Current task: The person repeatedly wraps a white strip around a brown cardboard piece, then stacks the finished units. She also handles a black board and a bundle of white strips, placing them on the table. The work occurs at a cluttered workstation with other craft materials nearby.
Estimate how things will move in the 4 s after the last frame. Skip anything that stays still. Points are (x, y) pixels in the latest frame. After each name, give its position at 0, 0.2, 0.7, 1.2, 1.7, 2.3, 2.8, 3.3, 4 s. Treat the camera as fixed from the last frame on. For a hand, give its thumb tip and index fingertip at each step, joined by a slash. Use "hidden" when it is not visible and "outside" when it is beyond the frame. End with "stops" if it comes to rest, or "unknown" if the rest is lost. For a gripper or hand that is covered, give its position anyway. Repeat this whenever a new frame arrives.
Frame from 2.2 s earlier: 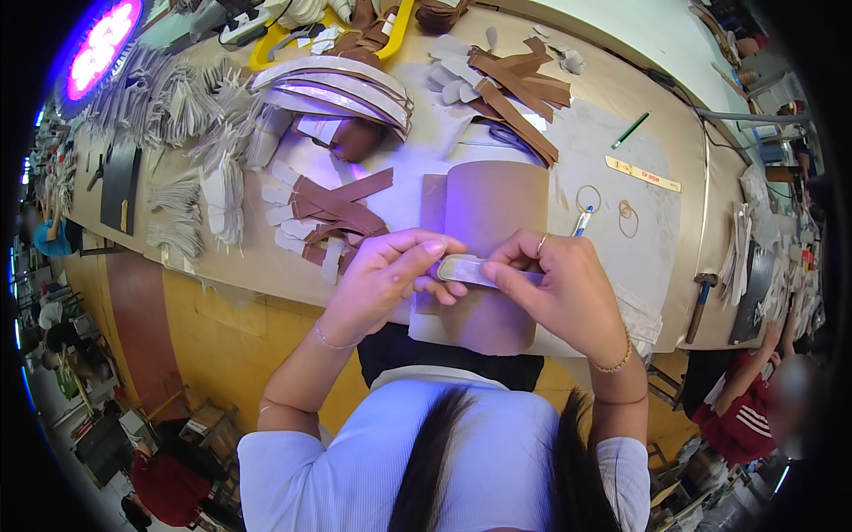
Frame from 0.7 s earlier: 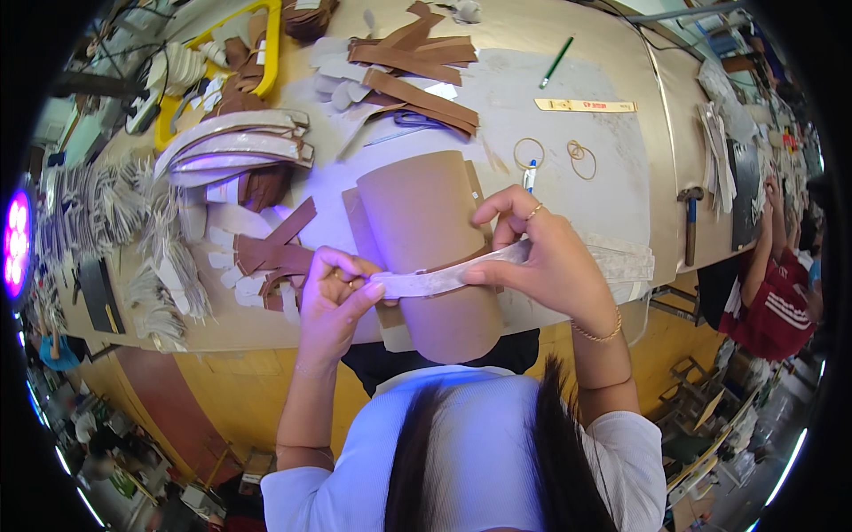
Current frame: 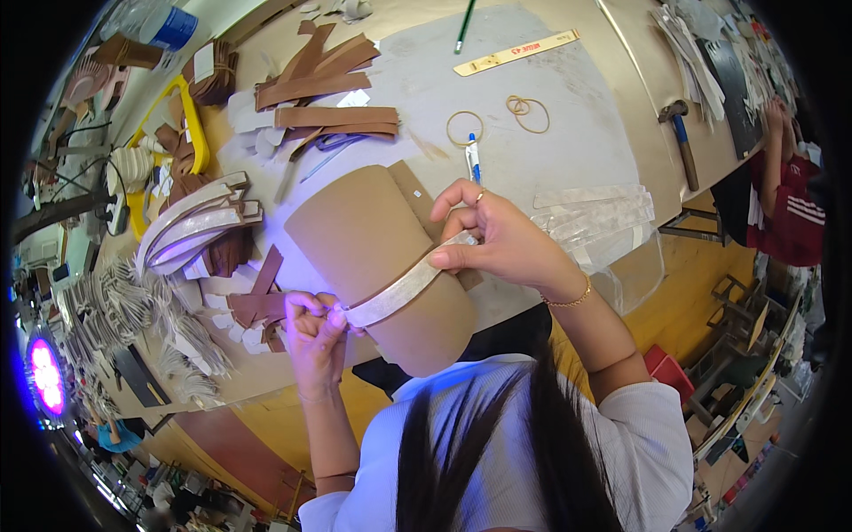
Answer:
white strip: (403, 289) (400, 290) (399, 292) (415, 273) (389, 279) (263, 275) (188, 208) hidden hidden
brown leather strip with pale tab: (399, 281) (397, 281) (395, 284) (412, 265) (387, 273) (268, 279) (191, 212) hidden hidden
white strip: hidden hidden hidden hidden hidden hidden (588, 222) (710, 205) (539, 241)
left hand: (340, 314)/(315, 304) (338, 315)/(316, 303) (339, 315)/(315, 302) (347, 315)/(321, 304) (346, 317)/(316, 302) (160, 324)/(154, 302) (138, 220)/(127, 209) (252, 115)/(232, 125) (359, 313)/(361, 297)
right hand: (432, 263)/(438, 223) (443, 247)/(442, 219) (437, 252)/(442, 225) (466, 271)/(464, 196) (456, 335)/(441, 238) (593, 234)/(584, 214) (600, 229)/(599, 224) (730, 208)/(736, 201) (532, 242)/(525, 244)

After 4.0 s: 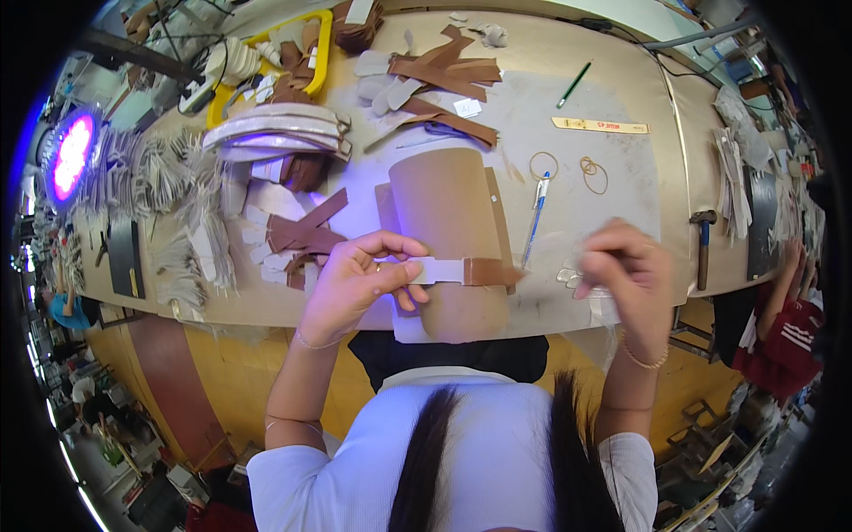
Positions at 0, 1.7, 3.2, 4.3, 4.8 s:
white strip: (592, 253) (469, 292) (441, 296) (463, 277) (441, 287)
brown leather strip with pale tab: (474, 271) (469, 282) (440, 289) (461, 273) (440, 280)
left hand: (415, 267)/(421, 255) (412, 288)/(401, 269) (388, 285)/(369, 265) (390, 283)/(368, 271) (394, 282)/(378, 265)
right hand: (587, 252)/(581, 252) (481, 284)/(488, 250) (500, 269)/(505, 254) (425, 352)/(413, 292) (496, 314)/(512, 261)

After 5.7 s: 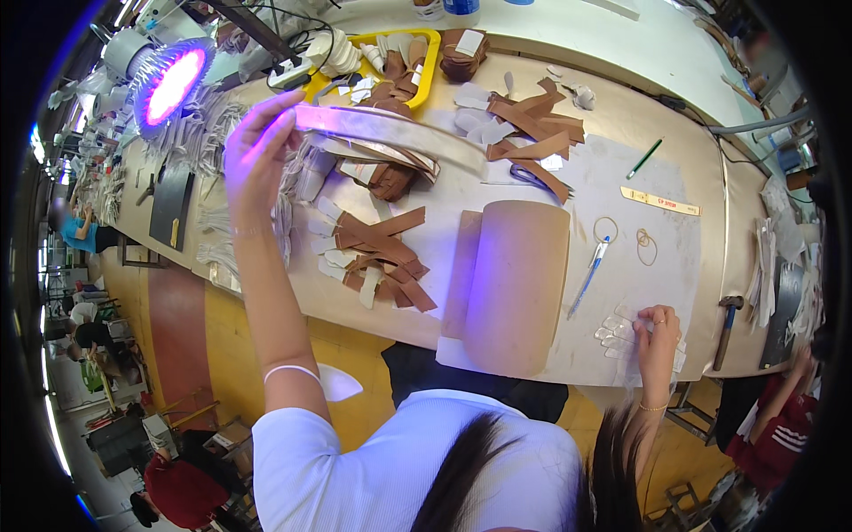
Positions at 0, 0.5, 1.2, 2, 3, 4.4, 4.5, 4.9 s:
white strip: hidden (638, 322) (643, 311) (617, 223) (579, 279) (525, 305) stops
brown leather strip with pale tab: hidden hidden (518, 150) (575, 222) (531, 304) (526, 295) stops
left hand: (285, 116)/(298, 98) (347, 92)/(342, 73) (486, 154)/(486, 146) (541, 217)/(559, 205) (482, 298)/(491, 283) (472, 296)/(480, 280) (473, 296)/(480, 279) (475, 297)/(463, 275)
right hand: (641, 326)/(647, 316) (641, 327)/(647, 315) (647, 320)/(651, 315) (586, 237)/(586, 214) (585, 287)/(588, 275) (534, 307)/(542, 298) stops

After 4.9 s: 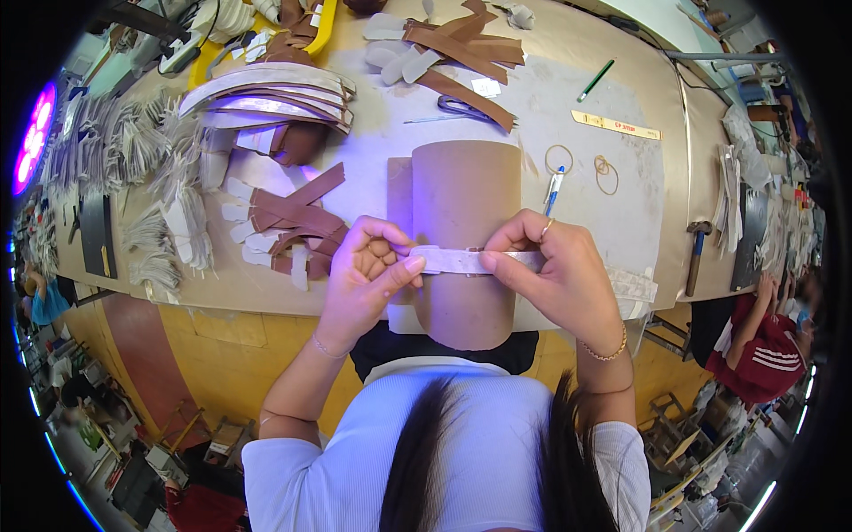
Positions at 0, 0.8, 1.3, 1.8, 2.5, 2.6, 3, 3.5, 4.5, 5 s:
white strip: (475, 262) (479, 268) (467, 282) (451, 278) (458, 280) (456, 280) (449, 283) (435, 282) (443, 275) (463, 265)
brown leather strip with pale tab: (475, 254) (468, 281) (464, 270) (450, 267) (459, 267) (457, 270) (447, 275) (434, 273) (442, 268) (463, 260)
left hand: (417, 261)/(399, 238) (397, 265)/(372, 239) (384, 269)/(359, 245) (365, 272)/(333, 248) (389, 262)/(362, 239) (388, 262)/(361, 239) (384, 263)/(359, 240) (378, 263)/(355, 239) (380, 263)/(359, 243) (390, 266)/(366, 242)
right hand: (489, 260)/(498, 253) (532, 269)/(544, 268) (526, 279)/(538, 284) (517, 278)/(528, 284) (513, 276)/(530, 279) (508, 275)/(524, 278) (492, 274)/(511, 276) (501, 266)/(499, 271) (510, 288)/(511, 256) (429, 373)/(433, 270)

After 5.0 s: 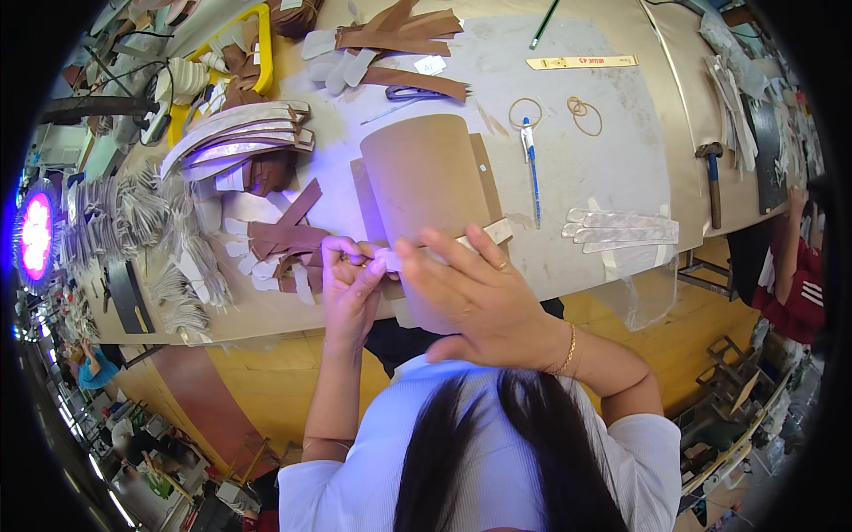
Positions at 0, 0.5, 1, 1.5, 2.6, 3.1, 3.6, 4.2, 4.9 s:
white strip: (450, 247) (430, 254) (422, 248) (389, 262) (238, 111) hidden hidden hidden hidden
brown leather strip with pale tab: (450, 242) (428, 247) (421, 243) (388, 256) (240, 116) hidden hidden hidden hidden
white strip: hidden hidden hidden hidden (614, 234) (635, 229) (656, 205) (458, 267) (434, 290)
brown leather strip with pale tab: hidden hidden hidden hidden hidden (385, 40) (415, 19) (451, 284) (434, 282)
left hand: (376, 264)/(350, 247) (376, 262)/(352, 242) (350, 262)/(348, 244) (271, 268)/(262, 247) (233, 81)/(232, 67) (354, 54)/(341, 40) (409, 38)/(395, 32) (400, 274)/(410, 249) (375, 272)/(411, 266)
right hand: (421, 364)/(403, 259) (539, 293)/(511, 213) (567, 241)/(558, 212) (614, 246)/(613, 225) (616, 245)/(621, 234) (645, 234)/(649, 228) (655, 212)/(659, 208) (476, 273)/(478, 267) (443, 289)/(454, 286)

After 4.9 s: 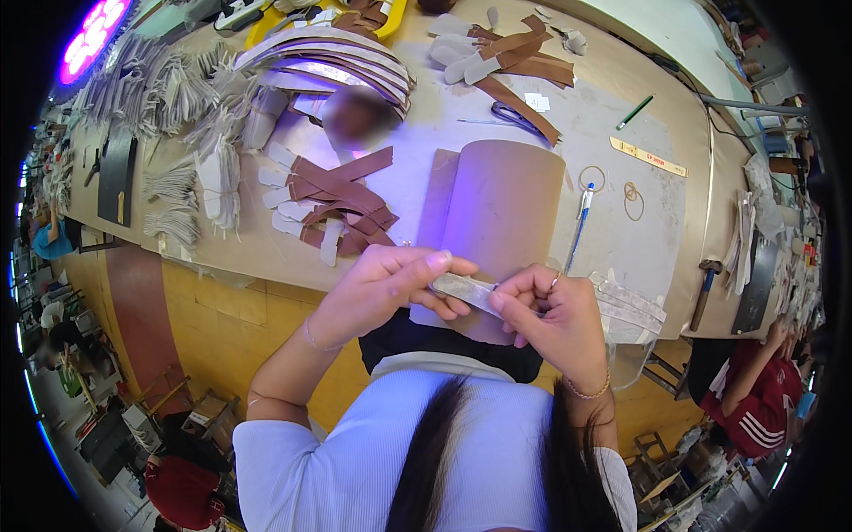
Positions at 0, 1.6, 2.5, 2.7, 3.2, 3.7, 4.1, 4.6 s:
left hand: (441, 261)/(468, 267) (452, 273)/(448, 252) (422, 277)/(404, 256) (421, 271)/(401, 249) (417, 272)/(397, 250) (417, 273)/(399, 253) (415, 278)/(397, 256) (397, 284)/(376, 260)
right hand: (495, 299)/(501, 300) (506, 306)/(525, 310) (517, 311)/(532, 316) (529, 299)/(530, 308) (520, 298)/(518, 295) (515, 307)/(521, 290) (557, 290)/(542, 286) (556, 297)/(551, 289)

